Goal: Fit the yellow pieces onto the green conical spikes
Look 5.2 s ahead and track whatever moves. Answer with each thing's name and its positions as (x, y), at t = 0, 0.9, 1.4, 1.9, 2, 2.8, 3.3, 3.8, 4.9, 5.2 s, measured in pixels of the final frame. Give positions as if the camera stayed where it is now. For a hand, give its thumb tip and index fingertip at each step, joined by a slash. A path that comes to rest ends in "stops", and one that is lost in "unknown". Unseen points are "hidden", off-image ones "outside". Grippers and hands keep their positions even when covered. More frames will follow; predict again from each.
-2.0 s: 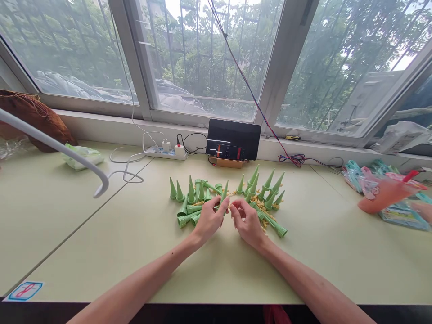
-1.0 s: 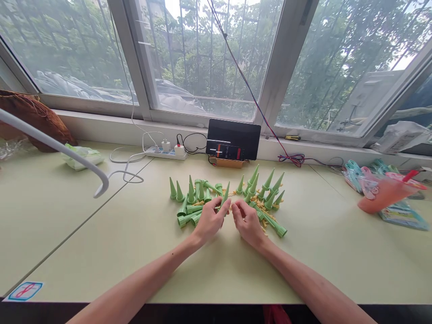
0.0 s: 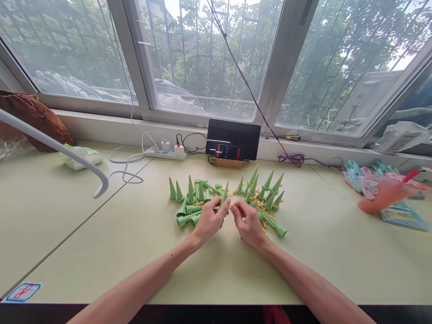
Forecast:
left hand: (232, 201)/(223, 213) (234, 207)/(231, 208) (231, 208)/(229, 207) (232, 205)/(231, 206) (233, 205)/(231, 206) (237, 208)/(234, 205) (235, 209)/(235, 207) (236, 207)/(233, 206) (236, 209)/(234, 209) (237, 209)/(233, 210)

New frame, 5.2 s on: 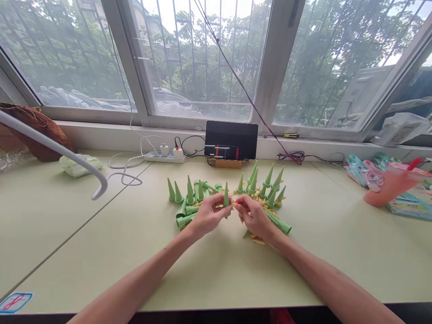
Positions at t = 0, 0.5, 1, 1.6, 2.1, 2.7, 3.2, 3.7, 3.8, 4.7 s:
green conical spike: (226, 197) (227, 197) (232, 195) (233, 195) (231, 196) (230, 198) (229, 199) (229, 198) (228, 198) (235, 204)
left hand: (237, 207)/(234, 209) (238, 207)/(235, 206) (241, 204)/(240, 204) (241, 204)/(239, 205) (240, 205)/(238, 206) (239, 206)/(237, 206) (238, 206)/(236, 206) (236, 205)/(235, 207) (236, 204)/(235, 207) (234, 207)/(237, 200)

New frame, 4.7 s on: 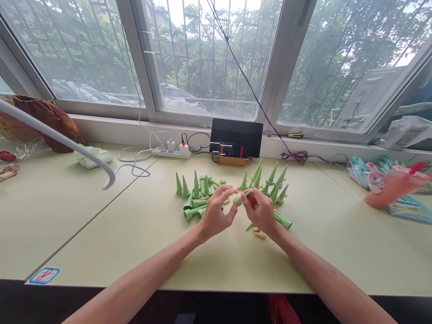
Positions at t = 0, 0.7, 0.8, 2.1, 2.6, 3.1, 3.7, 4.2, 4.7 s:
green conical spike: (238, 199) (248, 162) (248, 163) (247, 168) stops
green conical spike: hidden (224, 186) (224, 186) (224, 186) (224, 186) (226, 187) (233, 190) (234, 192) (224, 196)
left hand: (237, 202)/(241, 195) (246, 224)/(252, 229) (246, 225)/(252, 231) (245, 228)/(251, 234) (235, 229)/(250, 234) (238, 229)/(250, 236) (239, 221)/(251, 226) (231, 193)/(228, 184) (224, 185)/(222, 183)
right hand: (244, 195)/(244, 199) (248, 153)/(252, 157) (248, 153)/(252, 158) (250, 152)/(250, 156) (228, 191)/(229, 193) (230, 196)/(227, 190) (241, 210)/(234, 198) (238, 211)/(241, 208) (236, 207)/(237, 208)

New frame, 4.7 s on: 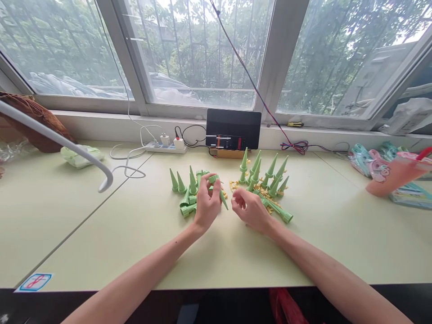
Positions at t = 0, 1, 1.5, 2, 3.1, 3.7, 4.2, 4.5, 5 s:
green conical spike: (220, 192) (228, 204) (236, 224) (235, 191) (234, 198) stops
left hand: (221, 180)/(218, 177) (226, 190)/(229, 193) (238, 208)/(240, 204) (234, 177)/(235, 178) (238, 182)/(234, 186) (239, 184)/(235, 190) stops
right hand: (234, 202)/(235, 203) (228, 200)/(230, 208) (236, 199)/(228, 203) (240, 194)/(233, 197) (250, 184)/(242, 185) (248, 184)/(241, 185) stops

